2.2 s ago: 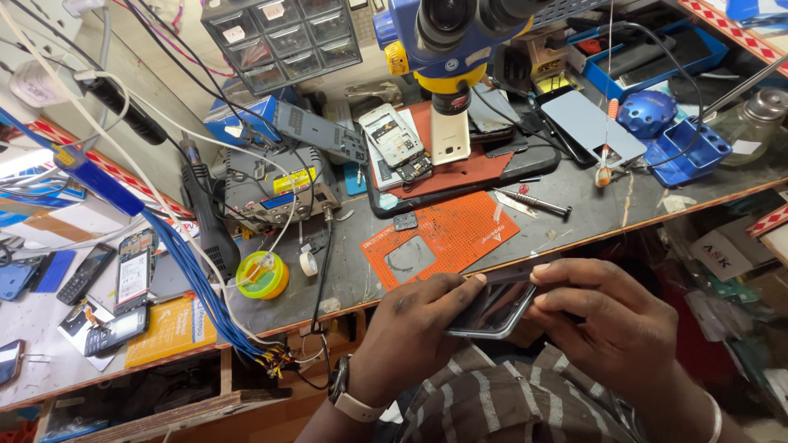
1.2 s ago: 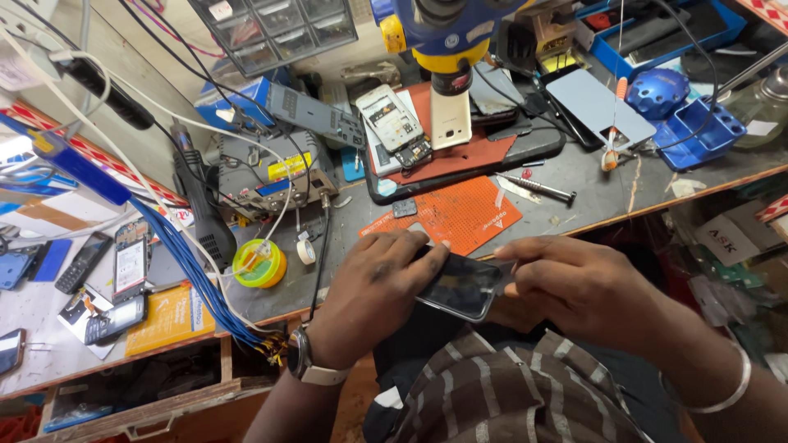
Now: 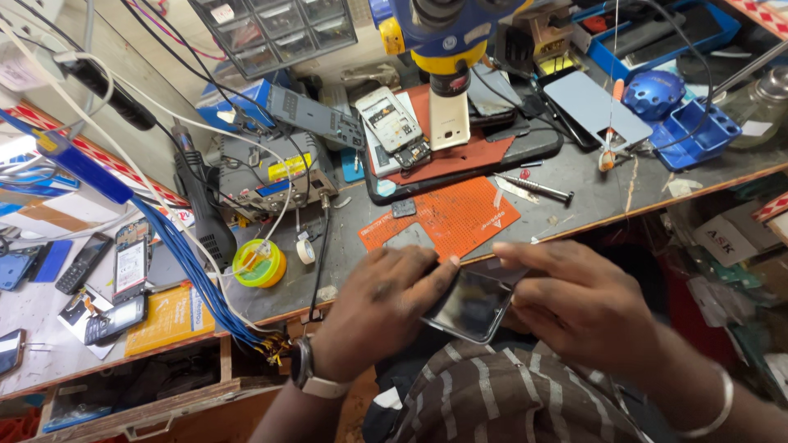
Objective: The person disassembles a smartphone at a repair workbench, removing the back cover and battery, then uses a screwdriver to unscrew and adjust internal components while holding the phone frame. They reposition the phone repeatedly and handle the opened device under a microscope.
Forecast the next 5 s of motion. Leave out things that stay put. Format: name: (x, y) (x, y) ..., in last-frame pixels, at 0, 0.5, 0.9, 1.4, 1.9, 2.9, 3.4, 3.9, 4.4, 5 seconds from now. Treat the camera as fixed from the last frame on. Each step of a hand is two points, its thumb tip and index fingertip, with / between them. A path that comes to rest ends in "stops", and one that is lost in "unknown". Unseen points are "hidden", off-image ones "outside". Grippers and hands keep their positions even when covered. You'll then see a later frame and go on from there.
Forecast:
smartphone with light blue frame: (468, 304) (429, 238) (409, 219) (416, 231) (410, 231) (403, 229) (398, 228) (450, 297) (457, 266) (437, 249)
left hand: (432, 298)/(455, 264) (403, 243)/(419, 209) (383, 223)/(395, 191) (389, 240)/(398, 206) (387, 240)/(393, 206) (382, 238)/(387, 205) (383, 245)/(384, 204) (429, 307)/(447, 263) (438, 277)/(456, 239) (424, 261)/(434, 227)
right hand: (510, 305)/(522, 297) (476, 236)/(477, 232) (462, 207)/(463, 200) (452, 216)/(447, 213) (457, 208)/(446, 207) (461, 203)/(456, 206) (456, 199)/(459, 180) (493, 291)/(506, 279) (500, 261)/(505, 249) (475, 242)/(479, 233)

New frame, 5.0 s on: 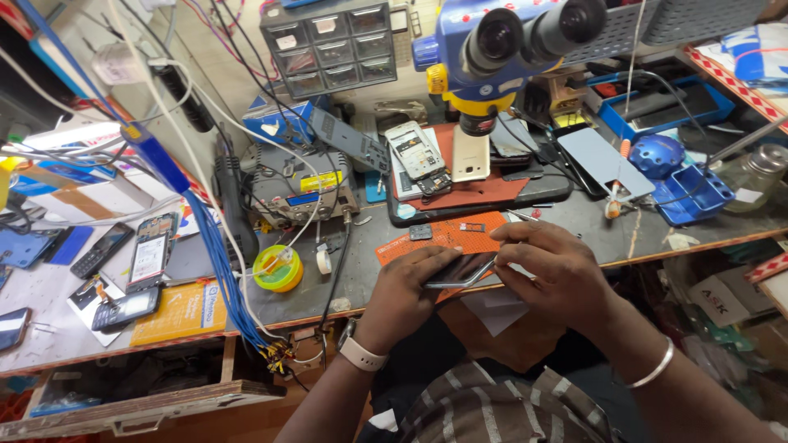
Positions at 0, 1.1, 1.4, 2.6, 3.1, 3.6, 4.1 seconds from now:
smartphone with light blue frame: (459, 271) (465, 261) (467, 260) (461, 249) (442, 253) (434, 254) (426, 249)
left hand: (444, 282)/(457, 251) (457, 274)/(473, 239) (461, 273)/(475, 243) (433, 262)/(426, 255) (428, 265)/(426, 253) (419, 269)/(421, 251) (422, 258)/(415, 246)
right hand: (496, 268)/(501, 259) (491, 263)/(498, 255) (489, 272)/(501, 256) (496, 251)/(518, 235) (449, 254)/(470, 242) (430, 264)/(451, 247) (425, 251)/(428, 241)

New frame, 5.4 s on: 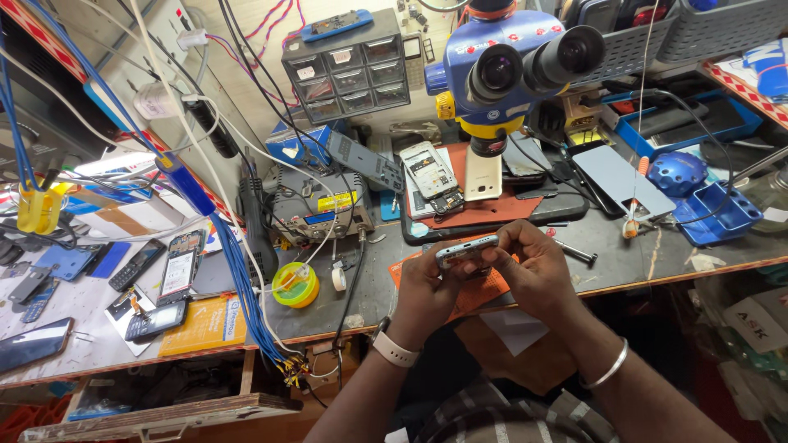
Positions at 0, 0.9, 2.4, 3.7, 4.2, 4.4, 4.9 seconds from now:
smartphone with light blue frame: (468, 252) (471, 256) (487, 241) (459, 265) (439, 270) (433, 270) (431, 264)
left hand: (474, 262)/(473, 249) (474, 266)/(474, 255) (466, 263)/(454, 245) (449, 277)/(433, 263) (440, 279)/(424, 258) (437, 280)/(423, 258) (436, 278)/(423, 247)
right hand: (488, 254)/(498, 253) (488, 255)/(504, 246) (523, 241)/(540, 235) (487, 256)/(496, 250) (438, 276)/(460, 262) (435, 272)/(453, 262) (441, 265)/(445, 256)

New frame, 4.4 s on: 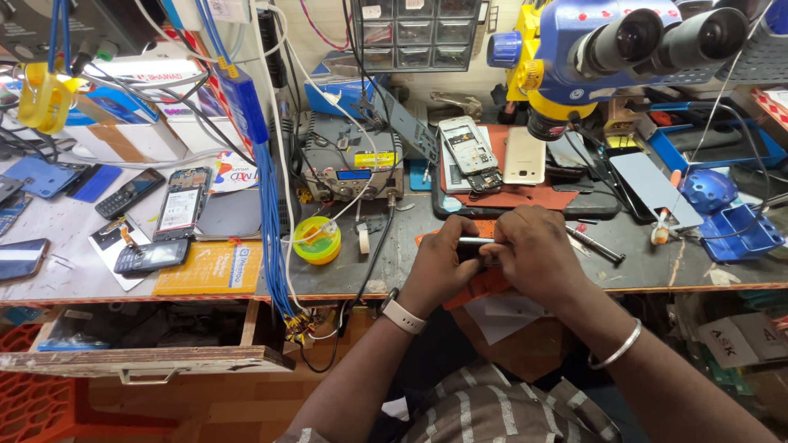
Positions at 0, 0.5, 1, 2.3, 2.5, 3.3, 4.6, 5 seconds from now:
smartphone with light blue frame: (480, 246) (479, 241) (501, 245) (512, 244) (513, 246) (513, 246) (507, 240) (508, 241)
left hand: (481, 257)/(470, 233) (481, 255)/(472, 222) (479, 250)/(482, 221) (479, 247)/(472, 233) (478, 249)/(471, 235) (479, 248)/(472, 234) (483, 246)/(476, 217) (498, 270)/(486, 221)
right hand: (483, 248)/(504, 241) (490, 243)/(495, 235) (524, 233)/(518, 224) (550, 242)/(566, 225) (551, 245)/(560, 237) (543, 262)/(568, 242) (539, 267)/(545, 249) (543, 261)/(543, 252)

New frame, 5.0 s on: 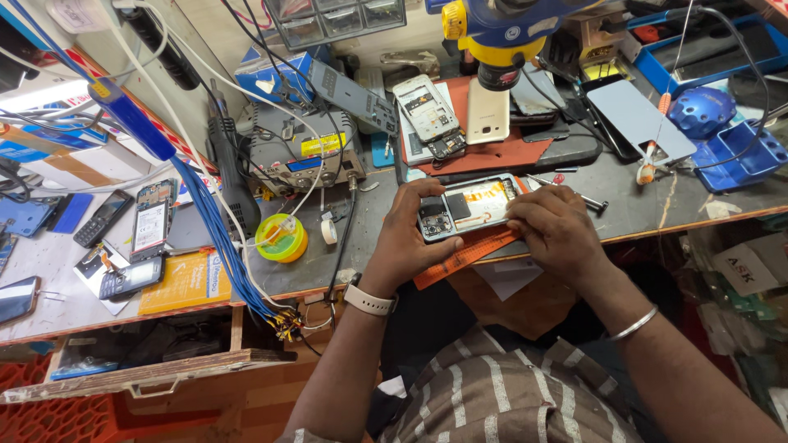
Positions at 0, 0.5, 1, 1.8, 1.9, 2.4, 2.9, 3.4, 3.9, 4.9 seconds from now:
left hand: (459, 241)/(440, 190) (457, 243)/(449, 219) (463, 243)/(451, 219) (463, 242)/(440, 190) (464, 242)/(440, 189) (461, 247)/(451, 209) (457, 243)/(449, 204) stops
right hand: (512, 222)/(510, 212) (510, 220)/(511, 211) (504, 230)/(508, 218) (511, 229)/(510, 223) (512, 228)/(511, 222) (506, 236)/(509, 220) (504, 220)/(502, 208) (504, 235)/(506, 214) (517, 221)/(515, 216) (507, 226)/(506, 219)

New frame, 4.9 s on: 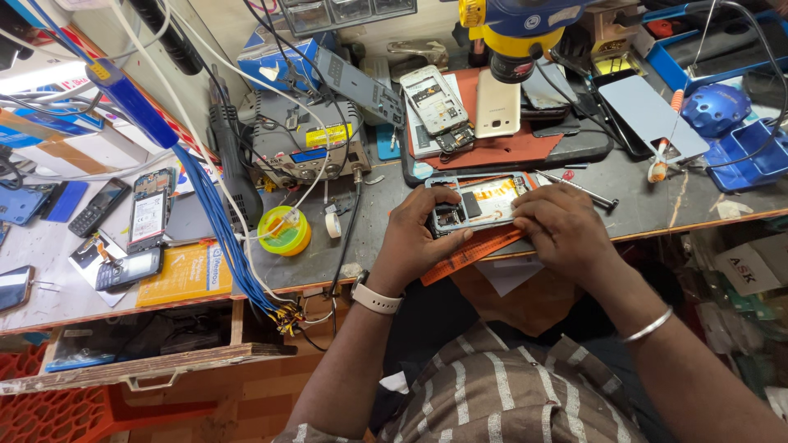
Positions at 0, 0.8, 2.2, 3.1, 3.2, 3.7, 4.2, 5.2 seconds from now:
black and silver precision screwdriver: (580, 190) (580, 190) (580, 190) (580, 190) (580, 190) (572, 186) (545, 252) (491, 279)
right hand: (519, 223)/(518, 216) (514, 232)/(513, 222) (516, 225)/(519, 220) (517, 221)/(517, 212) (517, 222)/(519, 210) (591, 196)/(591, 187) (551, 265)/(550, 256) (498, 289)/(489, 274)

